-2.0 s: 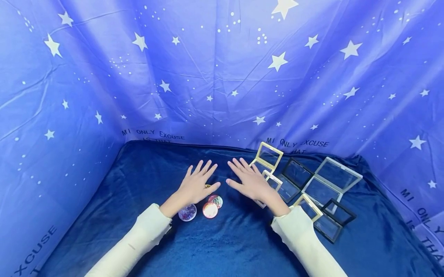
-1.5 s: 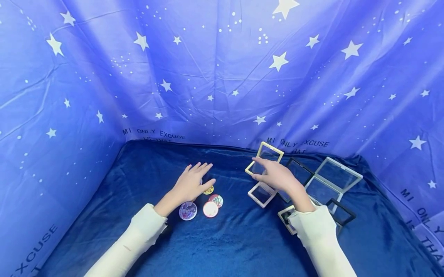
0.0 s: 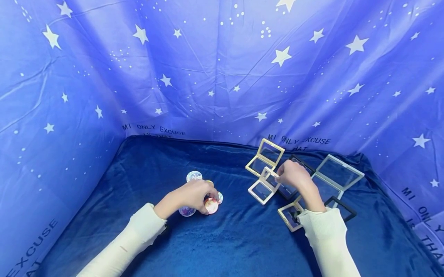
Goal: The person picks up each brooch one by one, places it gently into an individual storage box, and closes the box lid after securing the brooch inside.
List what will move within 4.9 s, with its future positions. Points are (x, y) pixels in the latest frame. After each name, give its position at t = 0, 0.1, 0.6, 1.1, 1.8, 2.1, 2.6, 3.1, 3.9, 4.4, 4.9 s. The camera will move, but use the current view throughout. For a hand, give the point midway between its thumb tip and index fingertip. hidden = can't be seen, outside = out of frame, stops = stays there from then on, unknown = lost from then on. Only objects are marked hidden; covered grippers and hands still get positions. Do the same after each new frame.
red and gold round brooch: (211, 205) (211, 205) (211, 206) (211, 206) (212, 200) (213, 197) (214, 192) (219, 188) (225, 185) (224, 181) (227, 180)
small white hinged display box: (264, 187) (264, 187) (265, 187) (265, 187) (262, 184) (257, 182) (244, 182) (239, 181) stops
left hand: (218, 208) (218, 210) (219, 211) (218, 210) (218, 205) (219, 202) (222, 196) (227, 192) (235, 187) (234, 183) (236, 182)
right hand: (283, 181) (284, 182) (290, 182) (287, 181) (279, 174) (272, 170) (259, 169) (252, 169) (248, 168) stops

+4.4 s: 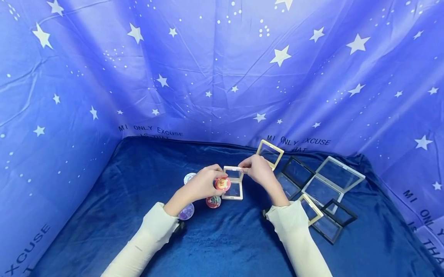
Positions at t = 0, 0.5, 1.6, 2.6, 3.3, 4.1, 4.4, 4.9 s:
red and gold round brooch: (222, 183) (225, 182) (231, 187) stops
left hand: (232, 186) (234, 185) (240, 190) (240, 190) (240, 191) (241, 191) (244, 183) (234, 164)

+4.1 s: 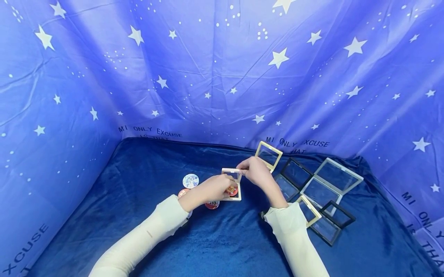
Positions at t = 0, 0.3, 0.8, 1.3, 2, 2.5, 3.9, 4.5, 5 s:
left hand: (240, 192) (242, 184) (233, 165) (233, 169) (230, 175) (231, 175) (230, 177) (231, 179) (233, 183)
right hand: (244, 172) (243, 171) (244, 171) (244, 172) (243, 172) (243, 173) (244, 176) (244, 179) (242, 183)

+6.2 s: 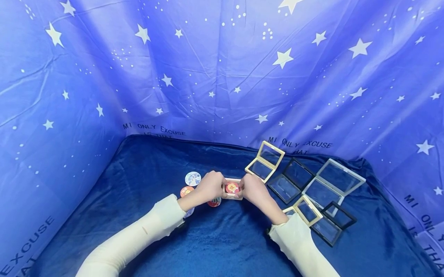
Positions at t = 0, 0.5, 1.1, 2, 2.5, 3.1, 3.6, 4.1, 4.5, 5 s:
small pale yellow hinged display box: (304, 212) (304, 212) (304, 212) (304, 212) (304, 212) (304, 212) (304, 212) (304, 212) (303, 222) (303, 222)
right hand: (244, 196) (244, 196) (244, 198) (245, 196) (246, 196) (265, 180) (296, 187) (312, 200) (314, 208) (317, 209)

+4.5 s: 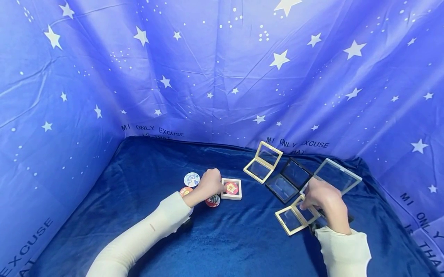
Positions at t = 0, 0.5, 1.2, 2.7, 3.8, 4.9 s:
red and gold round brooch: (232, 188) (232, 188) (229, 186) (189, 152) (158, 152) (156, 158)
small white hinged display box: (232, 189) (231, 189) (228, 187) (189, 153) (158, 153) (156, 158)
small pale yellow hinged display box: (298, 215) (298, 215) (295, 215) (279, 204) (244, 189) (232, 187)
left hand: (229, 191) (228, 189) (224, 186) (187, 151) (155, 150) (152, 156)
right hand: (311, 207) (314, 207) (312, 206) (297, 193) (257, 177) (237, 178)

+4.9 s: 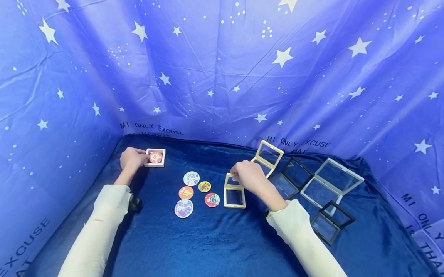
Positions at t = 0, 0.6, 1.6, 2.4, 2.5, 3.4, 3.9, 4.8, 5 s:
left hand: (151, 155) (148, 156) (154, 150) (212, 166) (216, 171) (222, 196) (221, 201) (217, 201) (217, 199)
right hand: (238, 178) (236, 178) (247, 175) stops

